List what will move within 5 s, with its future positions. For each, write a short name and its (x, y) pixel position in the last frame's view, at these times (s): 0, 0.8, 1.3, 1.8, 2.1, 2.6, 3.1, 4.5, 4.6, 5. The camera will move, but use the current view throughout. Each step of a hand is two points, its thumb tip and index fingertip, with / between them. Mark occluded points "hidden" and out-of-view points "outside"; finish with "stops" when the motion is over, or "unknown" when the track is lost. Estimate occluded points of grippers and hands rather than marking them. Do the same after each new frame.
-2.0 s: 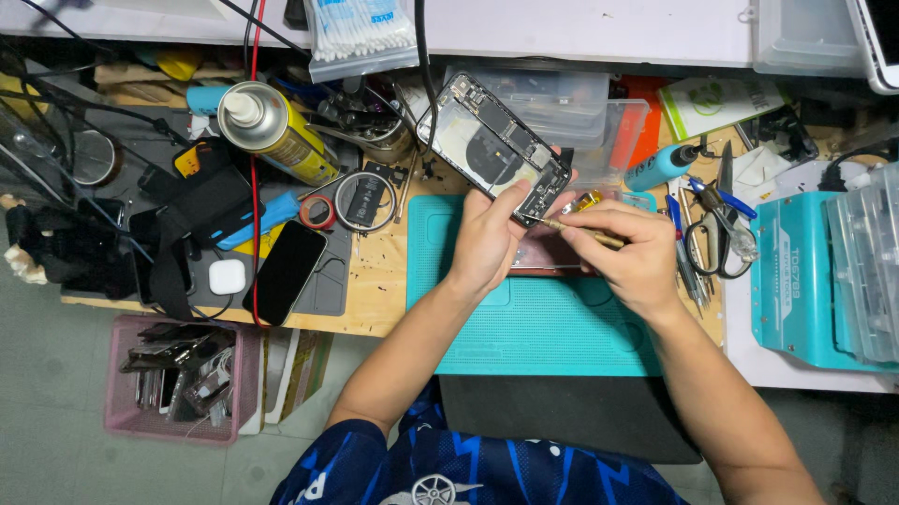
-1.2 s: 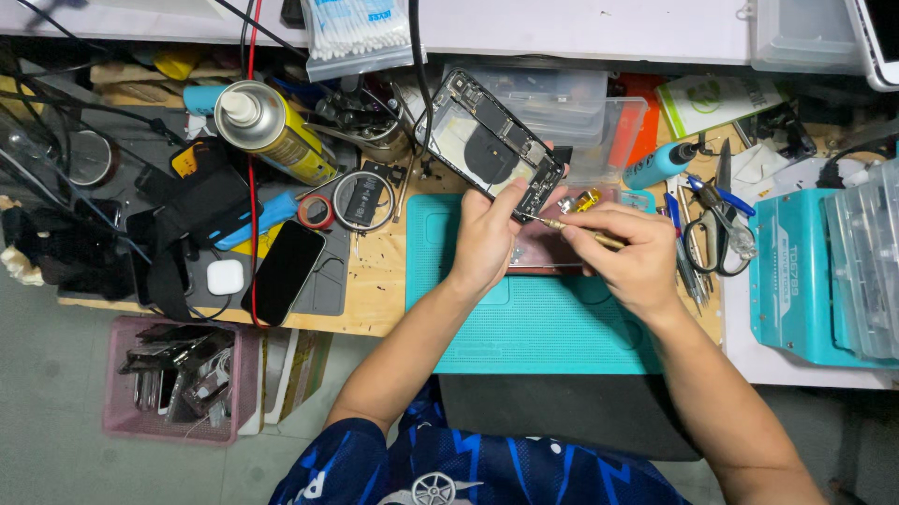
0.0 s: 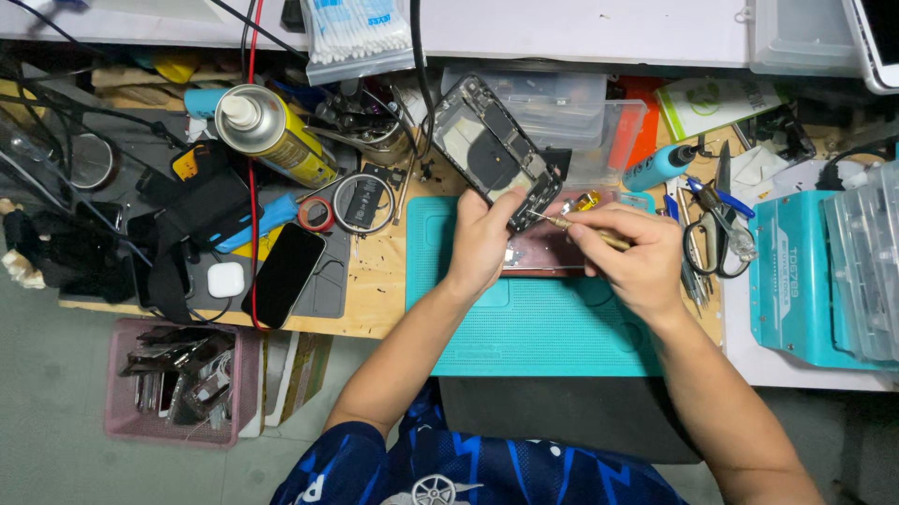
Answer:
opened phone chassis: (492, 151) (521, 161) (520, 164) stops
left hand: (523, 186)/(539, 179) (545, 213)/(538, 185) (540, 216)/(537, 196) (533, 217)/(528, 203) (532, 216)/(530, 206) (529, 219)/(529, 209) stops

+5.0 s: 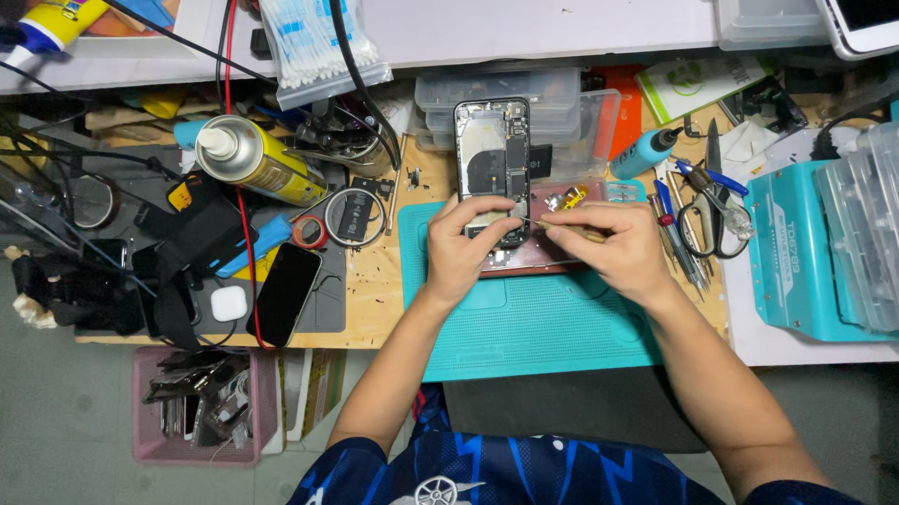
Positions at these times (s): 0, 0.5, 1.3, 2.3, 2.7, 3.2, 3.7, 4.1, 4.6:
opened phone chassis: (493, 171) (459, 176) (446, 195) (451, 201) (473, 202) (488, 193) stops
brass precision screwdriver: (575, 231) (564, 232) (544, 244) (542, 242) (544, 241) (556, 235) (564, 238) (564, 237) (561, 232)
left hand: (511, 225)/(508, 207) (470, 191)/(466, 171) (465, 194)/(454, 156) (468, 196)/(460, 161) (491, 195)/(484, 157) (508, 193)/(513, 187) (509, 200)/(514, 194) stops
right hand: (556, 235)/(552, 217) (549, 237)/(544, 215) (529, 242)/(523, 229) (527, 241)/(521, 228) (532, 242)/(532, 228) (542, 232)/(546, 214) (547, 243)/(555, 226) (547, 231)/(555, 220) (544, 237)/(554, 217)

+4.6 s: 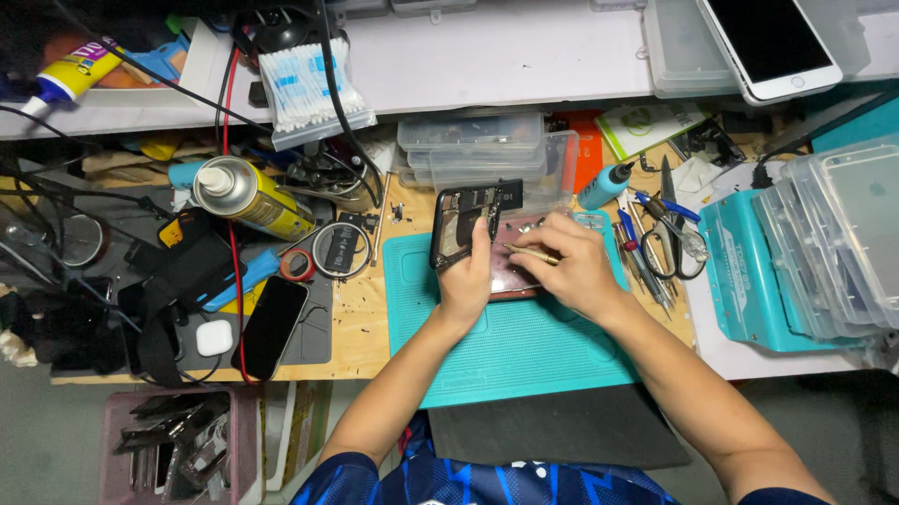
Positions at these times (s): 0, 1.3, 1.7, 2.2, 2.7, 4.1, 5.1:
opened phone chassis: (465, 224) (474, 230) (464, 216) (479, 204) (476, 216) (390, 233) (384, 223)
brass precision screwdriver: (531, 254) (540, 250) (532, 243) (595, 208) (590, 217) (556, 215) (486, 262)
left hand: (483, 223)/(491, 222) (489, 224)/(497, 221) (481, 213)/(486, 205) (523, 229)/(528, 200) (525, 244)/(528, 226) (402, 237)/(390, 217) (393, 232)/(388, 213)
right hand: (516, 259)/(524, 241) (520, 251)/(525, 239) (518, 249)/(519, 227) (552, 229)/(560, 204) (544, 235)/(543, 218) (538, 232)/(553, 221) (499, 279)/(484, 262)

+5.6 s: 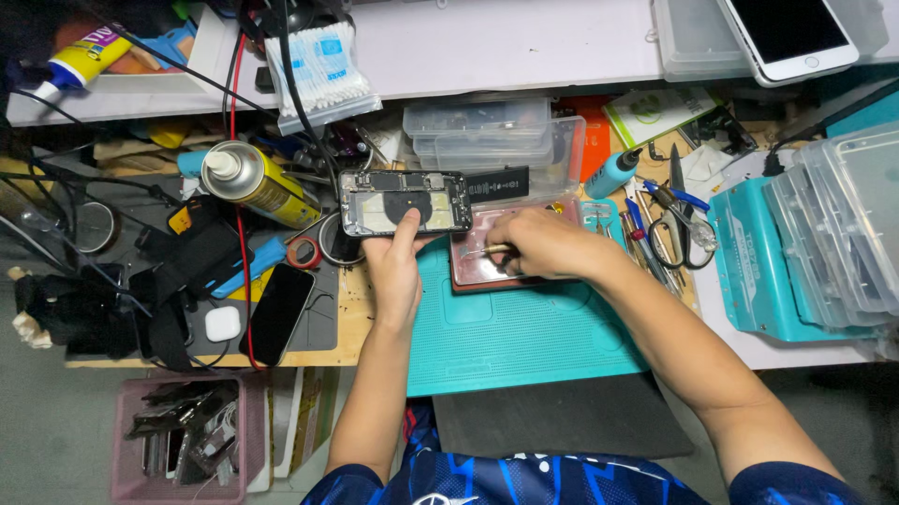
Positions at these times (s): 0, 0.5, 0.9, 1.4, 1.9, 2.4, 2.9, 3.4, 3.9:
opened phone chassis: (406, 203) (426, 200) (462, 205) (497, 226) (504, 275) (500, 238) (505, 233) (514, 221) (509, 224)
brass precision screwdriver: (499, 248) (545, 216) (578, 196) (578, 182) (564, 191) (545, 205) (555, 203) (576, 209) (572, 205)
small phone camera module: hidden hidden (545, 207) (546, 196) (528, 212) (507, 217) (507, 215) (518, 207) (515, 210)
left hand: (413, 211)/(412, 195) (434, 208)/(438, 192) (393, 206)/(448, 176) (432, 213)/(473, 189) (505, 253)/(521, 234) (496, 227)/(501, 216) (503, 229)/(502, 230) (503, 219)/(508, 208) (502, 222)/(503, 220)
right hand: (511, 272)/(500, 256) (525, 232)/(531, 224) (542, 219)/(549, 210) (550, 197)/(550, 196) (540, 213)/(537, 206) (517, 225)/(524, 213) (525, 215)/(527, 205) (537, 221)/(539, 214) (537, 217)/(534, 201)

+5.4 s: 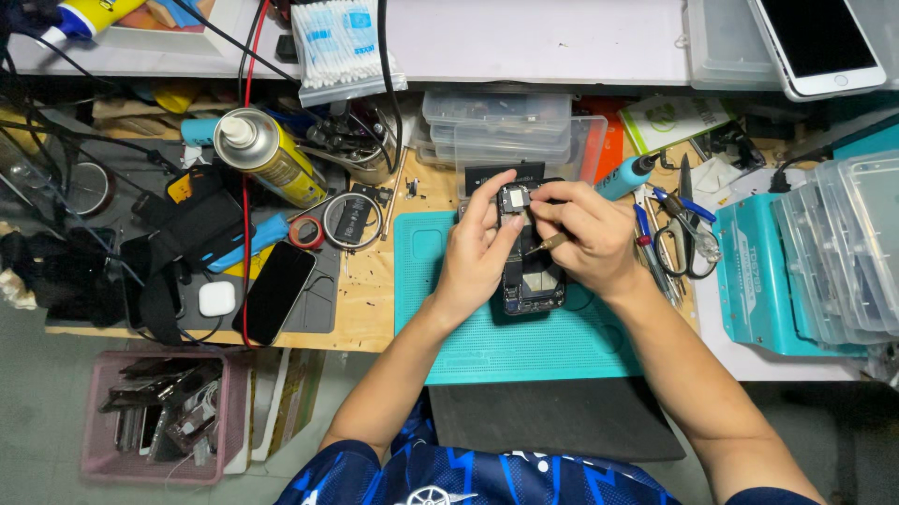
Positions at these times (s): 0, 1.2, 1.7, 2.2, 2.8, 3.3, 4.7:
opened phone chassis: (528, 250) (524, 254) (523, 256) (520, 254) (524, 252) (525, 254) (514, 266)
brass precision screwdriver: (551, 243) (543, 243) (546, 227) (554, 220) (552, 223) (543, 236) (568, 216)
left hand: (519, 219)/(514, 172) (510, 218)/(509, 182) (508, 217)/(509, 187) (504, 213)/(508, 188) (509, 214)/(514, 197) (509, 218)/(514, 204) (501, 221)/(510, 217)
right hand: (539, 214)/(540, 205) (538, 219)/(529, 204) (529, 217)/(527, 204) (526, 214)/(531, 204) (528, 215)/(532, 203) (526, 221)/(528, 212) (520, 232)/(519, 202)

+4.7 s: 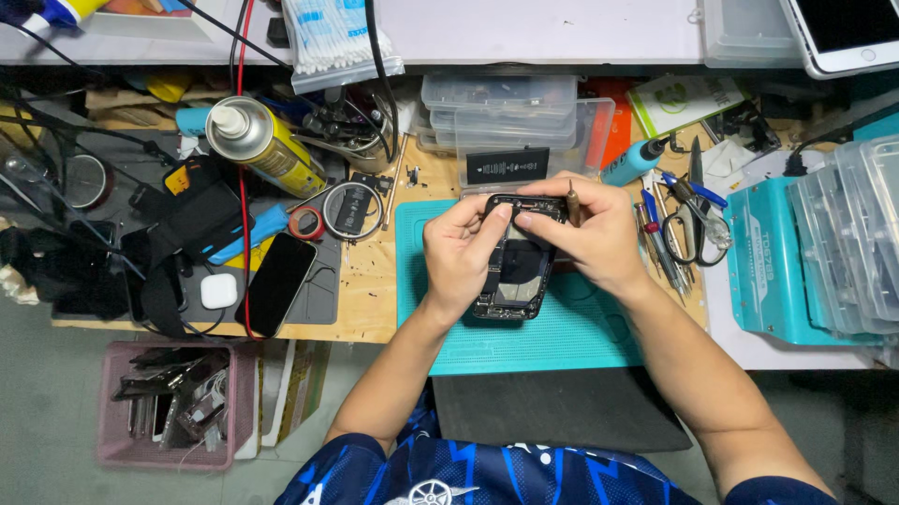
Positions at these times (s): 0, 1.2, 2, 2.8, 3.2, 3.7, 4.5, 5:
opened phone chassis: (517, 258) (510, 264) (507, 263) (508, 252) (509, 249) (497, 256) (501, 158) (516, 146)
brass precision screwdriver: (573, 206) (565, 219) (568, 212) (565, 214) (571, 207) (566, 196) (621, 179) (630, 177)
left hand: (503, 211)/(513, 207) (502, 214)/(506, 212) (496, 208)/(503, 209) (505, 203)/(512, 198) (505, 211)/(510, 197) (517, 219)/(518, 201) (549, 199)/(544, 176) (572, 172)/(564, 158)
right hand: (523, 224)/(522, 192) (517, 227)/(515, 193) (517, 226)/(514, 191) (515, 215)/(519, 180) (519, 208)/(523, 177) (529, 214)/(532, 210) (574, 176)/(570, 172) (584, 179)/(583, 179)

